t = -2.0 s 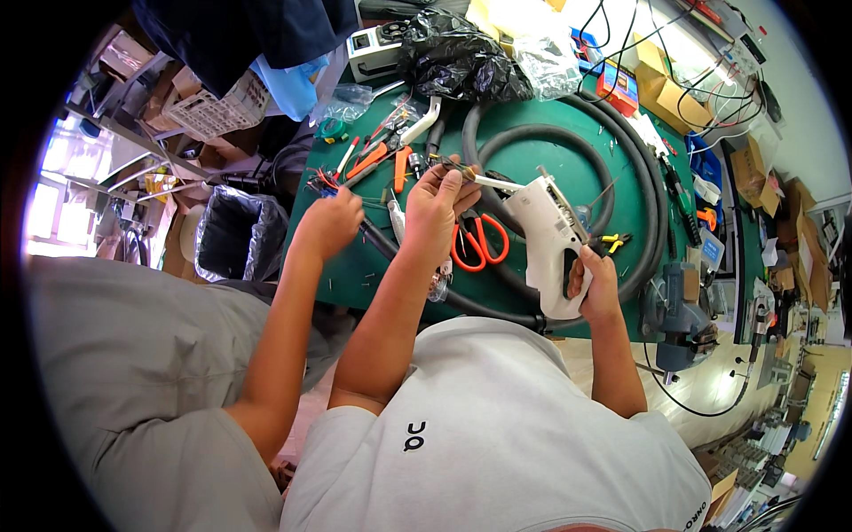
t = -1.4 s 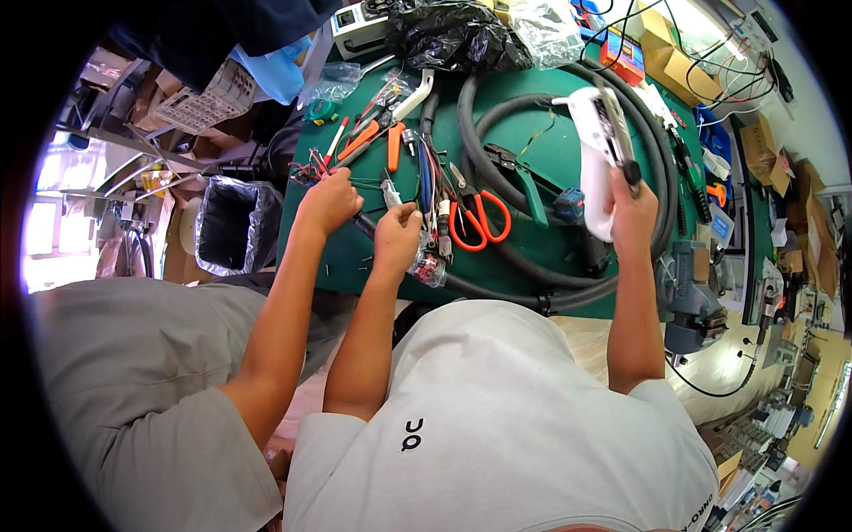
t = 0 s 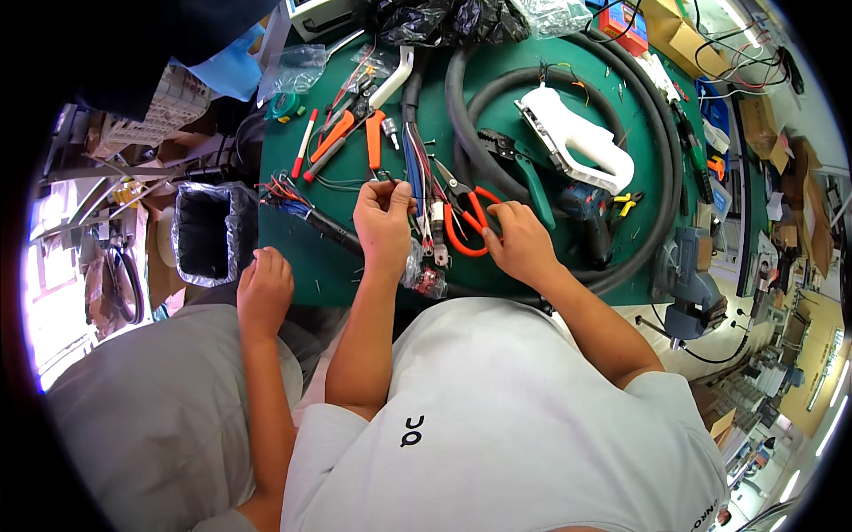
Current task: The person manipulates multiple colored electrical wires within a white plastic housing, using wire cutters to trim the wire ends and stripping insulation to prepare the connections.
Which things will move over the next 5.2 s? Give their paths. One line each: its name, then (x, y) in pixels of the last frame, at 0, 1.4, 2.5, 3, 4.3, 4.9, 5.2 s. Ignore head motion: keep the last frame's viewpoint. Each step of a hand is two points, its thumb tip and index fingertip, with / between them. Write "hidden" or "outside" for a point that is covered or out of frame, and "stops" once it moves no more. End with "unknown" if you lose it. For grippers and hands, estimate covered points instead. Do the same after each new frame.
orange-handled scissors: (467, 213) (523, 257) (541, 255) (546, 247) (537, 255) stops
thick black cable with colored wire ends: (415, 149) (415, 149) (415, 149) (405, 149) (443, 162) stops
short thin dark wire: (387, 190) (468, 265) (389, 164) hidden hidden hidden hidden
left hand: (405, 182)/(400, 186) (478, 269)/(467, 266) (414, 163)/(390, 167) (423, 174)/(401, 166) (453, 180)/(475, 182) (458, 198)/(470, 184) (464, 193)/(471, 182)
right hand: (490, 230)/(494, 210) (535, 287)/(539, 261) (551, 264)/(558, 249) (527, 257)/(533, 245) (492, 225)/(490, 218) (483, 262)/(493, 259) (524, 236)/(513, 250)

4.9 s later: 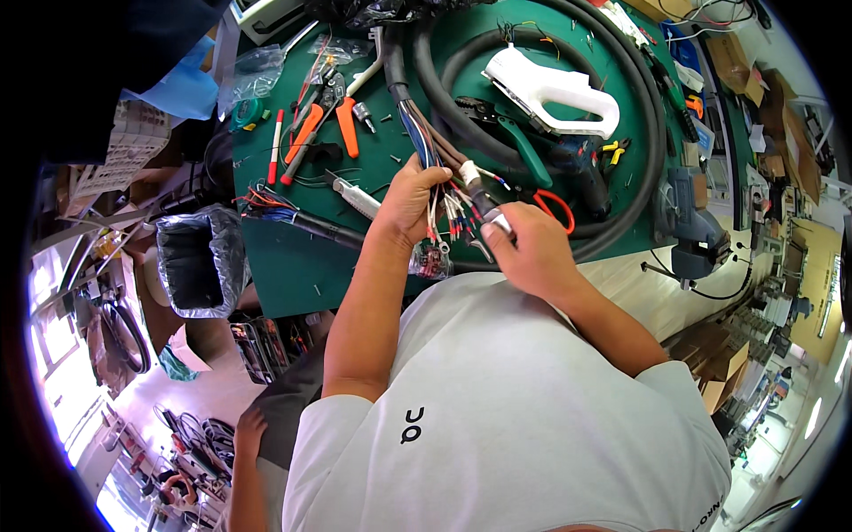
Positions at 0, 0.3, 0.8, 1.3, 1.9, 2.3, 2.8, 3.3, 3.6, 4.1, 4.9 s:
thick black cable with colored wire ends: (423, 137) (424, 132) (418, 123) (413, 120) (407, 122) (406, 123) (406, 125) stops
left hand: (448, 168)/(459, 153) (454, 163)/(459, 150) (451, 138)/(461, 139) (440, 139)/(453, 138) (432, 155)/(450, 153) (427, 156)/(442, 149) (421, 150)/(433, 158) (409, 151)/(424, 156) (411, 151)/(429, 154) (411, 151)/(433, 151) (429, 154)/(435, 156)
right hand: (489, 229)/(498, 225) (526, 196)/(516, 213) (528, 198)/(514, 216) (525, 197)/(518, 198) (528, 192)/(529, 185) (552, 167)/(534, 181) (554, 160)/(535, 177) (554, 154)/(537, 167) (550, 162)/(534, 174) (540, 174)/(527, 189) (538, 177)/(527, 192)

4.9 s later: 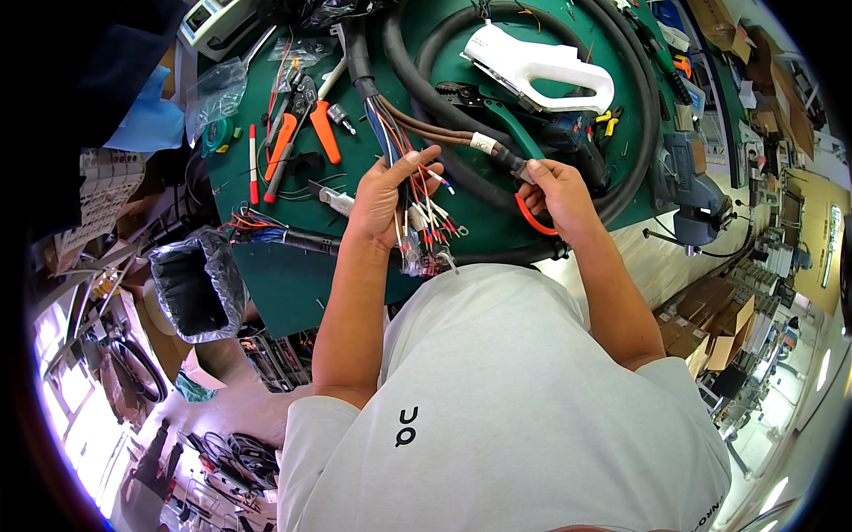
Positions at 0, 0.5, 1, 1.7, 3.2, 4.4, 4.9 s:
thick black cable with colored wire ends: (389, 129) (389, 128) (389, 129) (399, 132) (404, 140) (392, 131) (385, 129)
left hand: (414, 152)/(420, 152) (414, 155)/(416, 147) (408, 156)/(416, 145) (380, 140)/(420, 136) (436, 181)/(442, 188) (371, 164)/(386, 201) (365, 159)/(383, 186)
right hand: (532, 161)/(522, 177) (527, 168)/(518, 182) (524, 174)/(517, 184) (452, 262)/(479, 256) (488, 190)/(496, 189) (461, 174)/(453, 178) (454, 173)/(456, 168)

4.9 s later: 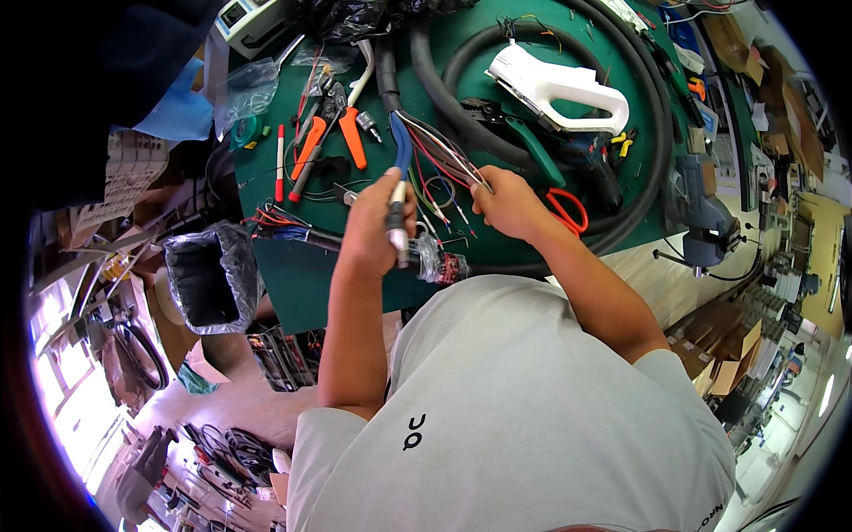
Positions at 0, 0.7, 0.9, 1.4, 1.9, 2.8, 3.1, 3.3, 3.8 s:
thick black cable with colored wire ends: (410, 140) (407, 139) (407, 139) (419, 139) (417, 136) (432, 177) (425, 172) (414, 184) (399, 202)
left hand: (391, 167)/(406, 193) (411, 160)/(407, 161) (441, 163)/(403, 152) (419, 184)/(402, 171) (364, 297)/(362, 286) (445, 335)/(445, 332) (446, 318)/(441, 311) (432, 324)/(431, 320) (426, 363)/(422, 357)
right hand: (474, 186)/(475, 182) (434, 160)/(435, 136) (425, 110)/(430, 99) (496, 66)/(489, 77) (485, 62)/(488, 83) (473, 198)/(483, 189) (472, 177)/(482, 175) (432, 198)/(444, 194) (404, 238)/(418, 233)

